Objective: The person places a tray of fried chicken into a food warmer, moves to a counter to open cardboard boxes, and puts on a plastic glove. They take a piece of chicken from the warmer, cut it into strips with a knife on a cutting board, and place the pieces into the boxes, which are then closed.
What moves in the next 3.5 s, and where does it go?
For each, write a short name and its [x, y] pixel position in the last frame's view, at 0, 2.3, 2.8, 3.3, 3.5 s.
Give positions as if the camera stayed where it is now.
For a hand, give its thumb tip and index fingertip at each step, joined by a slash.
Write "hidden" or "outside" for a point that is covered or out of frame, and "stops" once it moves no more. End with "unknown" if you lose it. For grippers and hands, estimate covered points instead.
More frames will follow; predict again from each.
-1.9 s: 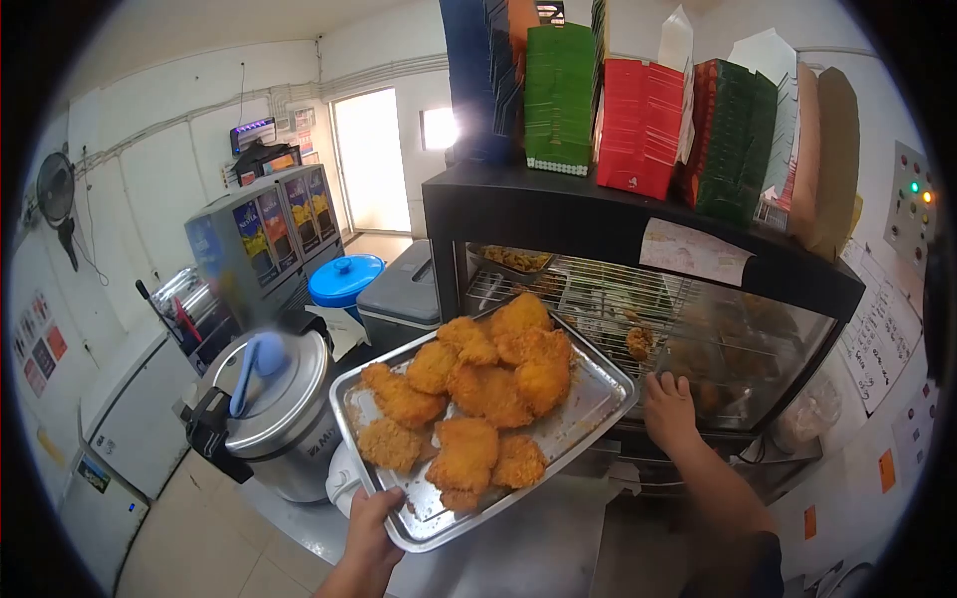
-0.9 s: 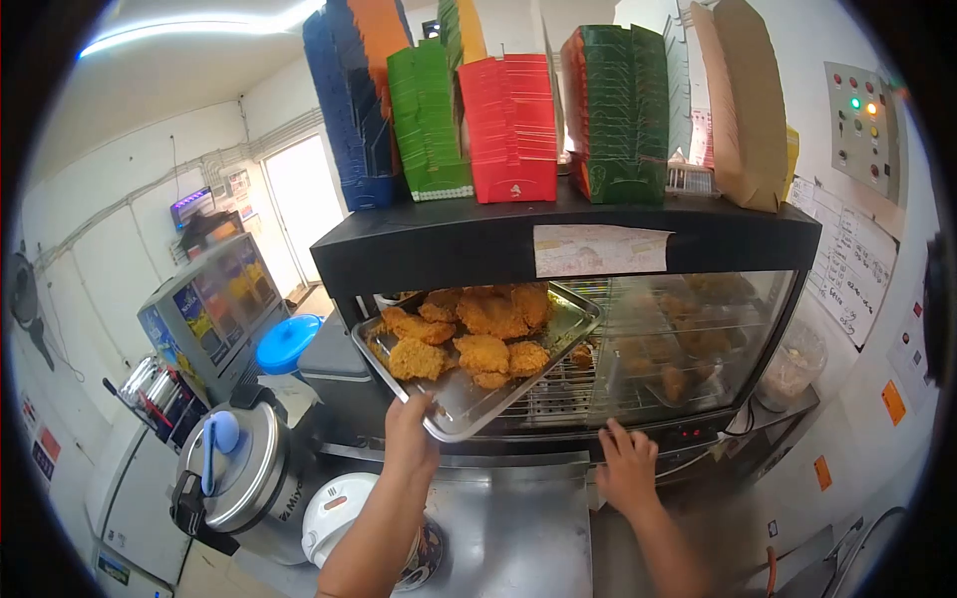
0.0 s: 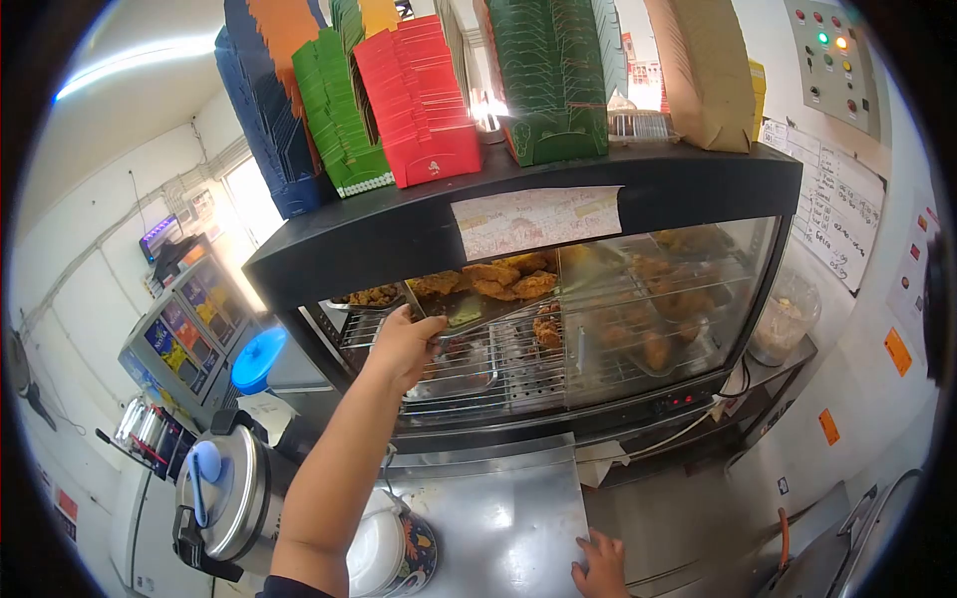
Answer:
left hand: [444, 318]/[441, 307] outside unknown
right hand: [573, 567]/[578, 541] [164, 592]/[151, 571] unknown

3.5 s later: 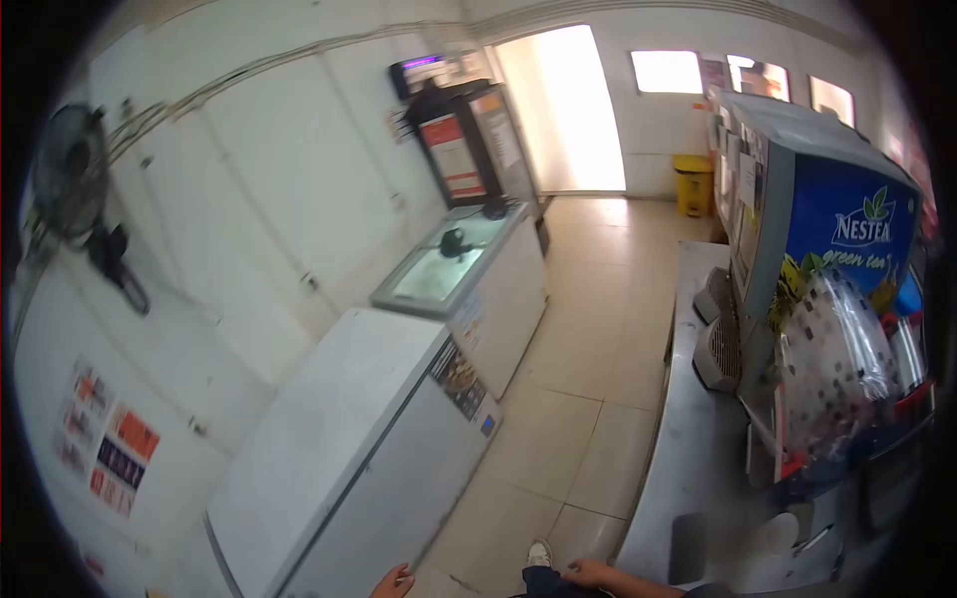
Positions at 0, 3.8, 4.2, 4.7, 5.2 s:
left hand: [412, 588]/[407, 576] [845, 221]/[843, 223] [897, 219]/[899, 218] [909, 231]/[913, 228] [910, 231]/[914, 229]
right hand: [556, 579]/[564, 569] [895, 262]/[896, 269] [909, 251]/[914, 256] [918, 245]/[923, 246] unknown

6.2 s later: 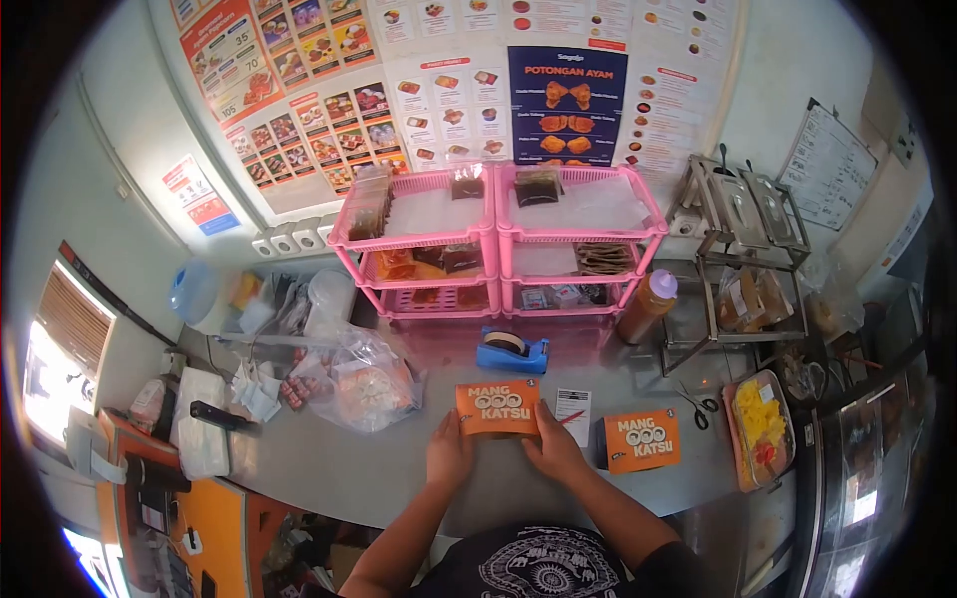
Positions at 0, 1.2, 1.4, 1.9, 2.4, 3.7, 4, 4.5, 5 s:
orange Mang Katsu box: [641, 441] [641, 439] [644, 437] [663, 439] [664, 452] [702, 428] stops
left hand: [467, 435]/[454, 409] [581, 494]/[583, 445] [617, 471]/[612, 416] [615, 449]/[624, 418] [637, 469]/[648, 447] [804, 421]/[807, 407] [820, 371]/[815, 369] [811, 343]/[803, 327] [850, 431]/[850, 399]
right hand: [526, 439]/[540, 402] [676, 463]/[684, 435] [673, 454]/[678, 429] [689, 437]/[694, 424] [669, 458]/[675, 437] [790, 558]/[794, 552] [792, 572]/[795, 565] [807, 566]/[812, 559] [849, 446]/[858, 437]

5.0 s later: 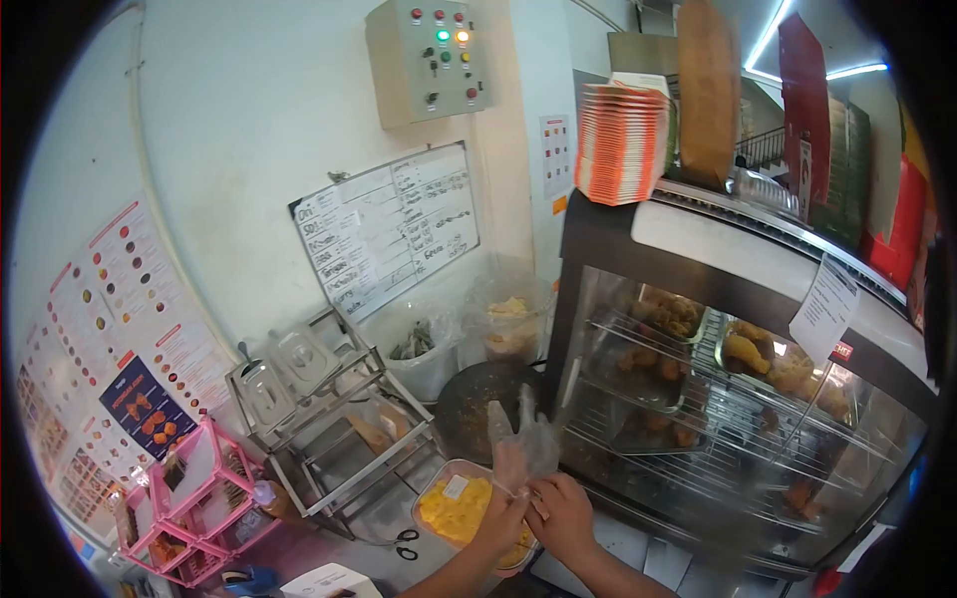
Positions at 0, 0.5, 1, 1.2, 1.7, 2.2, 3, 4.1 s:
sliding glass warmer door with metal handle: [643, 389] [643, 389] [643, 389] [643, 389] [643, 389] [689, 425] [811, 471] [820, 467]
left hand: [523, 485]/[503, 448] [467, 492]/[487, 484] [481, 504]/[520, 477] [508, 499]/[551, 471] [576, 400]/[552, 382] [632, 422]/[616, 401] [761, 494]/[765, 461] [735, 361]/[743, 340]
right hand: [530, 504]/[532, 488] [481, 548]/[477, 542] [522, 586]/[519, 582] outside/[558, 594] outside/[664, 587] outside/[681, 594] outside/[675, 594] outside/[673, 597]

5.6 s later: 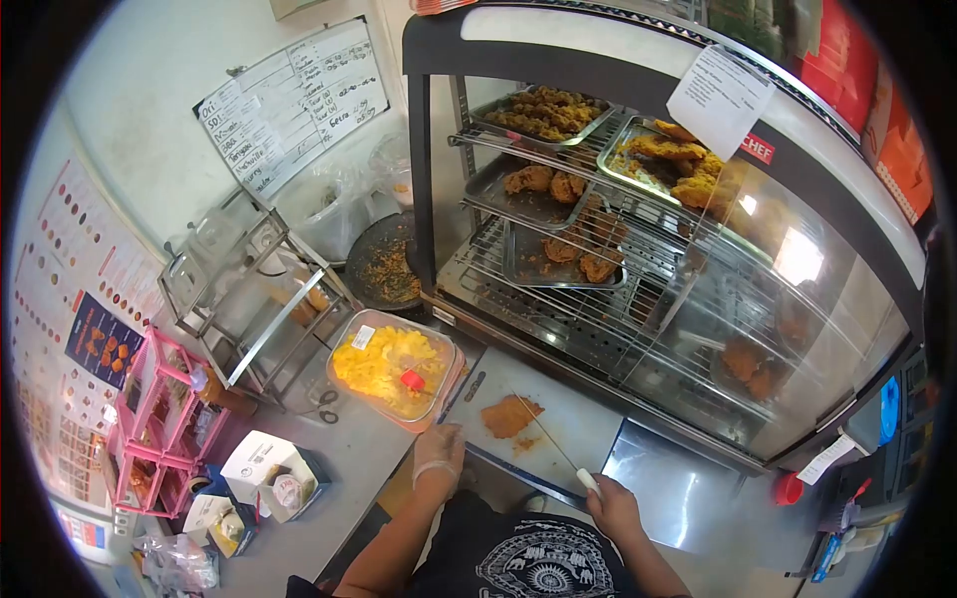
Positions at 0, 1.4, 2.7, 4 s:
white-handled knife: [562, 451] [553, 446] [538, 429] [529, 436]
left hand: [463, 437]/[459, 433] [508, 415]/[516, 383] [496, 399]/[499, 363] [500, 418]/[499, 378]
right hand: [588, 492]/[592, 480] [577, 488]/[573, 458] [560, 477]/[556, 444] [549, 485]/[546, 453]

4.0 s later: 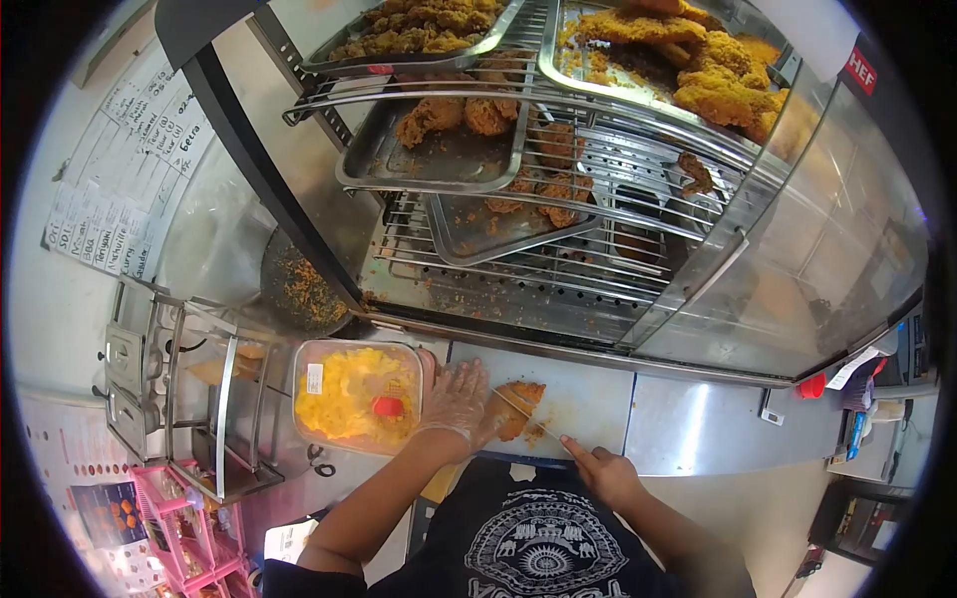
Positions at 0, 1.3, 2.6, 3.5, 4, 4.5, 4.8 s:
white-handled knife: [538, 425] [536, 412] [536, 422] [528, 434] [522, 432] [508, 418] [511, 422]
left hand: [500, 422]/[481, 372] [501, 439]/[475, 384] [483, 409]/[480, 370] [478, 423]/[469, 375] [477, 423]/[469, 377] [451, 396]/[452, 360] [448, 399]/[452, 358]
right hand: [578, 470]/[564, 441] [582, 464]/[568, 435] [571, 466]/[557, 437] [558, 476]/[548, 447] [557, 475]/[543, 445] [544, 460]/[529, 431] [544, 459]/[531, 431]

